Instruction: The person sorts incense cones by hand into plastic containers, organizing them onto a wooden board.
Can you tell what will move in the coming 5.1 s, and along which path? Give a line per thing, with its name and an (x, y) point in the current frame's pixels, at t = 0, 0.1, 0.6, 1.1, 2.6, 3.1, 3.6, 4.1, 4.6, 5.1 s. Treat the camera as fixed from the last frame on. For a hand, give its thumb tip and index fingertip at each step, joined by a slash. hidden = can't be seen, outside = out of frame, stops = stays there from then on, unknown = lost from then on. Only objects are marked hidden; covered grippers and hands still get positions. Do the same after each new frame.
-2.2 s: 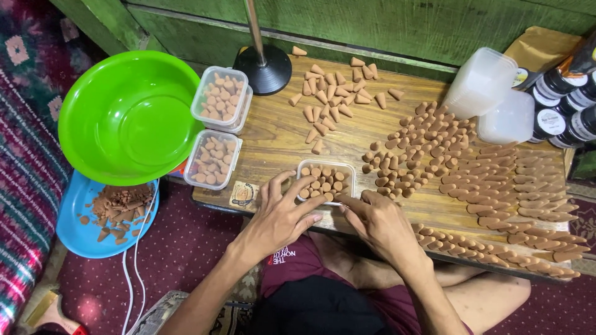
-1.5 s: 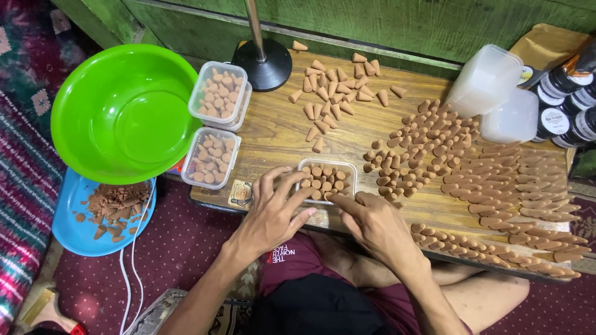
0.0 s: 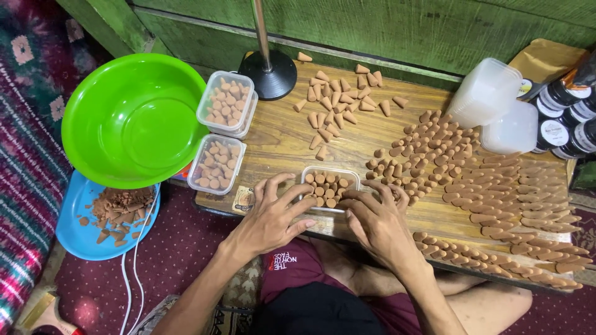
clear plastic container of incense cones: (330, 190) (330, 190) (329, 189) (329, 189) (329, 191) (329, 190) (331, 195) (355, 179) stops
left hand: (314, 221)/(315, 203) (312, 220)/(313, 198) (315, 220)/(314, 199) (321, 215)/(323, 183) (318, 211)/(321, 182) (323, 220)/(323, 204) (319, 205)/(327, 201) (465, 149)/(474, 141) (481, 155)/(491, 144) (481, 150)/(502, 133)
right hand: (347, 210)/(344, 208) (347, 210)/(342, 206) (338, 210)/(332, 208) (347, 200)/(341, 187) (350, 213)/(345, 204) (334, 223)/(338, 206) (396, 217)/(407, 228) (529, 169)/(537, 162) (510, 143)/(515, 139) (518, 140)/(521, 137)

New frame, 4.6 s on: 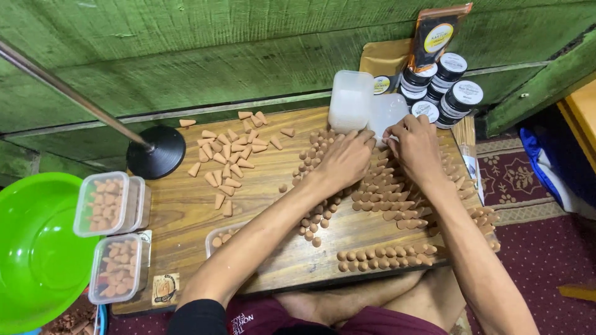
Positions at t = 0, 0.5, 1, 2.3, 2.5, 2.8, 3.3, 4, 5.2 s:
clear plastic container of incense cones: (226, 240) (226, 240) (226, 240) (217, 261) (217, 260) (219, 258) (221, 257) stops
clear plastic lid: (389, 116) (390, 118) (390, 127) (237, 245) (237, 245) (238, 243) stops
left hand: (368, 160)/(374, 146) (364, 157)/(375, 135) (372, 122)/(371, 131) (191, 248)/(192, 242) (193, 243)/(195, 242) (199, 241)/(200, 240) (216, 234)/(212, 237) (209, 235)/(210, 238) (201, 231)/(197, 249)
right hand: (387, 140)/(389, 136) (391, 137)/(392, 133) (397, 166)/(398, 166) (241, 237)/(237, 226) (243, 235)/(236, 224) (243, 233)/(239, 226) (232, 239)/(231, 231) (242, 231)/(244, 229) (242, 224)/(259, 233)

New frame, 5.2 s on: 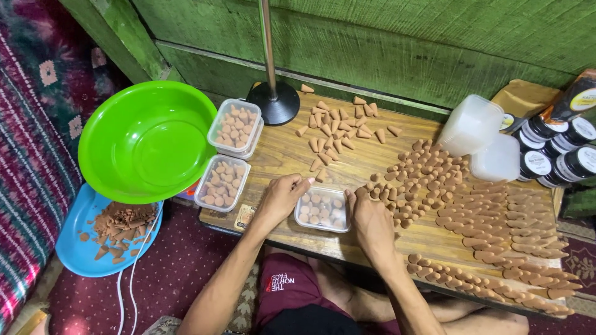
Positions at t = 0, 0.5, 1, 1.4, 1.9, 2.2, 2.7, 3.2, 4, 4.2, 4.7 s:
clear plastic container of incense cones: (323, 210) (323, 221) stops
clear plastic lid: (323, 208) (323, 219) stops
left hand: (310, 183)/(298, 199) (302, 207)/(298, 221) (301, 225)/(299, 192) (310, 242)/(299, 195) (315, 243)/(302, 194) (308, 242)/(302, 194) (298, 220)/(303, 194) (304, 197)/(301, 198) (312, 195)/(304, 197) (304, 196)/(302, 194) (312, 234)/(317, 200)
right hand: (347, 192)/(353, 208) (348, 218)/(351, 229) (342, 238)/(352, 206) (338, 243)/(352, 209) (329, 243)/(352, 207) (342, 245)/(350, 205) (344, 242)/(351, 204) (344, 238)/(349, 204) (346, 203)/(351, 205) (339, 211)/(347, 205) (325, 228)/(323, 201)

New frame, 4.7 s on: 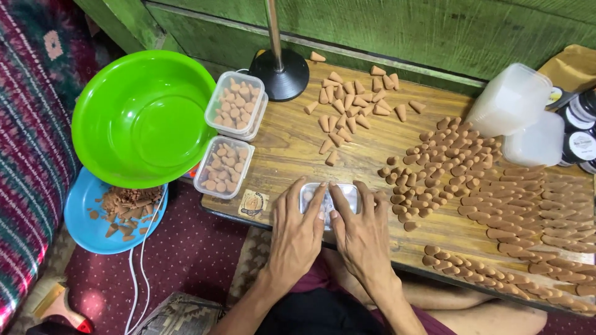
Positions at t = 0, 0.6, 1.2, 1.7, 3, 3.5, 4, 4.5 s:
left hand: (320, 219)/(325, 184) (323, 212)/(333, 181) (323, 216)/(330, 180) (330, 214)/(329, 182) (328, 228)/(331, 182) (312, 222)/(322, 180) (312, 190)/(326, 171) (333, 185)/(322, 174)
right hand: (334, 214)/(332, 184) (340, 212)/(345, 184) (349, 235)/(363, 207) (355, 236)/(358, 221) (358, 208)/(359, 191) (360, 213)/(358, 186) (361, 211)/(356, 184) (354, 212)/(343, 186)

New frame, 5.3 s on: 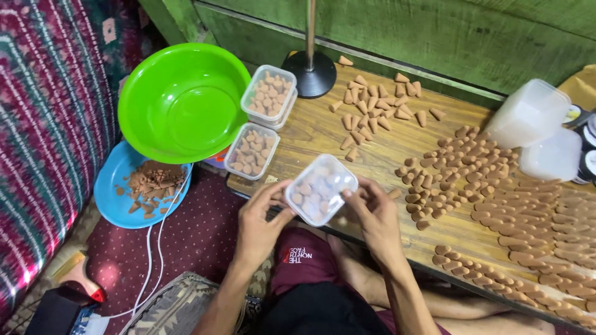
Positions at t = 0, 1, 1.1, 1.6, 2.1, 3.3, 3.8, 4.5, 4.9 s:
clear plastic container of incense cones: (321, 191) (249, 147) stops
clear plastic lid: (321, 190) (248, 146) stops
left hand: (296, 209)/(289, 180) (243, 173)/(229, 156) (243, 173)/(229, 156) (236, 189)/(228, 127) (210, 113)/(245, 96) (222, 111)/(247, 96) (224, 112)/(249, 95) (194, 140)/(196, 122) (251, 205)/(256, 198)
right hand: (347, 193)/(349, 178) (265, 148)/(272, 136) (266, 147)/(272, 136) (293, 122)/(296, 109) (271, 105)/(282, 91) (277, 108)/(286, 95) (277, 109)/(286, 97) (328, 124)/(338, 106) (380, 174)/(383, 152)

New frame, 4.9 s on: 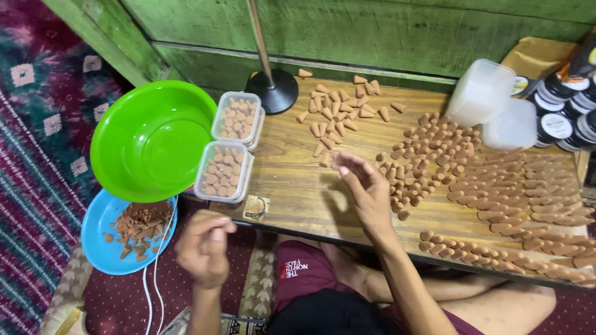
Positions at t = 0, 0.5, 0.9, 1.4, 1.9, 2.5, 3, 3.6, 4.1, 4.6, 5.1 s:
brown incense cone: (368, 189) (368, 189) (368, 189) (369, 187) (355, 178) (323, 155) stops
left hand: (223, 228)/(226, 220) (344, 216)/(347, 205) (355, 214)/(358, 199) (377, 192)/(378, 184) (363, 189)/(365, 169) (312, 151)/(310, 145) (310, 150)/(309, 143) (336, 164)/(328, 159) (374, 153)/(375, 144) (392, 154)/(389, 148) (396, 158)/(392, 153)
right hand: (341, 174)/(341, 153) (432, 250)/(432, 231) (472, 290)/(474, 270) (452, 283)/(453, 260) (449, 276)/(449, 256) (339, 149)/(336, 144) (334, 141)/(330, 137) (435, 166)/(437, 148) (451, 177)/(451, 170) (444, 175)/(447, 170) (443, 181)/(444, 174)

